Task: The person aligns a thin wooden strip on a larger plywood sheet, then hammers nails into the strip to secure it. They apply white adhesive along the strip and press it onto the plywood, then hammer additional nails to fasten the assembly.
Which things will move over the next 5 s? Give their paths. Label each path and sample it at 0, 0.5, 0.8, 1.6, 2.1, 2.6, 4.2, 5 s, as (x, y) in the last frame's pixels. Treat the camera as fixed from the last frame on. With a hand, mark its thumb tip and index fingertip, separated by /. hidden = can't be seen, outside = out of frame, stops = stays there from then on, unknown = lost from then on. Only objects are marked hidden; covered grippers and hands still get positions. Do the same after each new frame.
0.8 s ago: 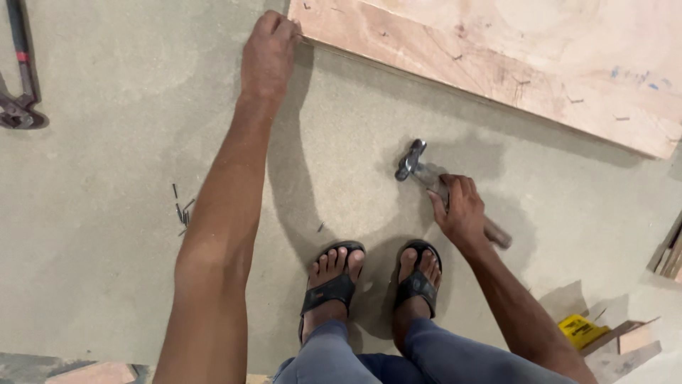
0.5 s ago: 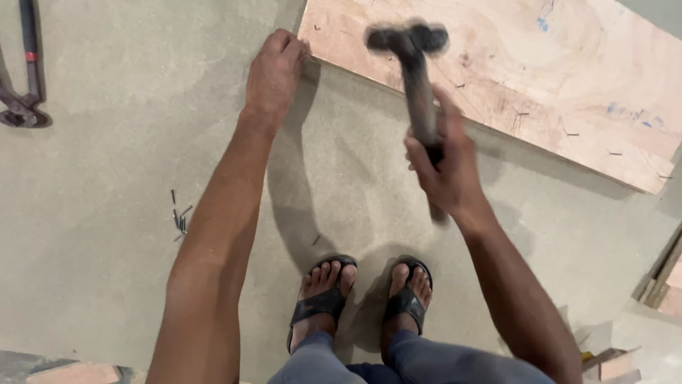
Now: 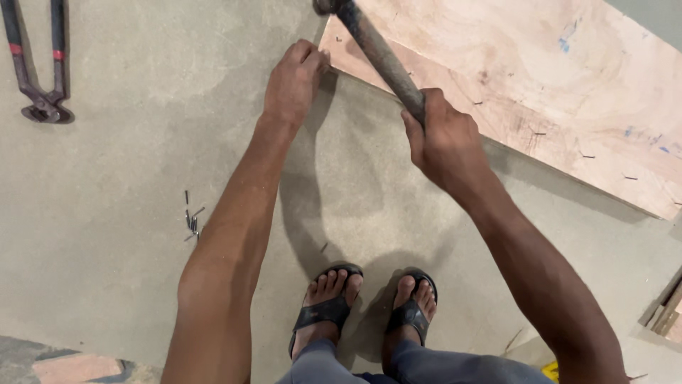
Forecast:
ball-peen hammer with wooden handle: (390, 68) (402, 75) (442, 65) (460, 229) stops
plywood sheet with nailed edge strip: (527, 75) (527, 75) (527, 75) (527, 75) (527, 75) (527, 75) (509, 97) (487, 95)
left hand: (325, 59)/(325, 60) (322, 60)/(323, 61) (323, 58)/(322, 59) (322, 75)/(318, 62) (317, 74)/(315, 60) (311, 70)/(308, 67) (314, 59)/(305, 56) (287, 70)/(280, 60)
right hand: (407, 118)/(421, 105) (408, 117)/(425, 104) (429, 113)/(446, 104) (489, 193)/(530, 164) (530, 175)/(556, 128) (526, 176)/(551, 130) (678, 192)/outside (631, 225)/(648, 218)

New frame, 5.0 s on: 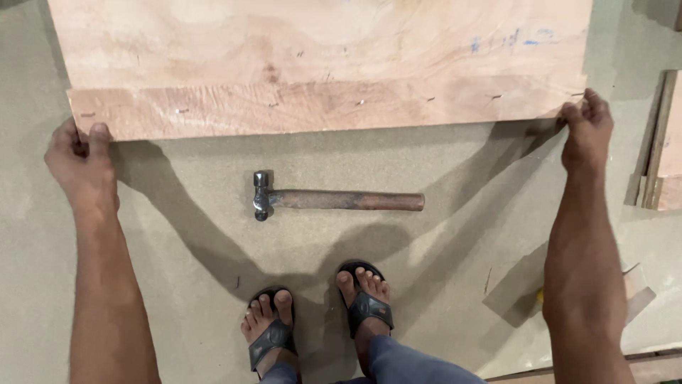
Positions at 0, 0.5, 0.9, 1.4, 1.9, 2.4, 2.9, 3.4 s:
plywood sheet with nailed edge strip: (325, 45) (313, 59) (286, 97) (281, 109) (290, 121) (285, 124) (305, 113) (287, 118)
long thin wooden strip: hidden hidden outside outside outside (302, 15) (321, 13) hidden
left hand: (103, 128)/(96, 121) (95, 161)/(84, 153) (71, 201)/(60, 193) (176, 114)/(165, 88) (304, 43)/(289, 16) (304, 43)/(289, 9) (316, 52)/(303, 2) (303, 49)/(291, 14)
right hand: (565, 99)/(585, 81) (544, 123)/(559, 105) (521, 150)/(534, 130) (457, 46)/outside outside outside (353, 24)/outside (370, 76)/(372, 48)

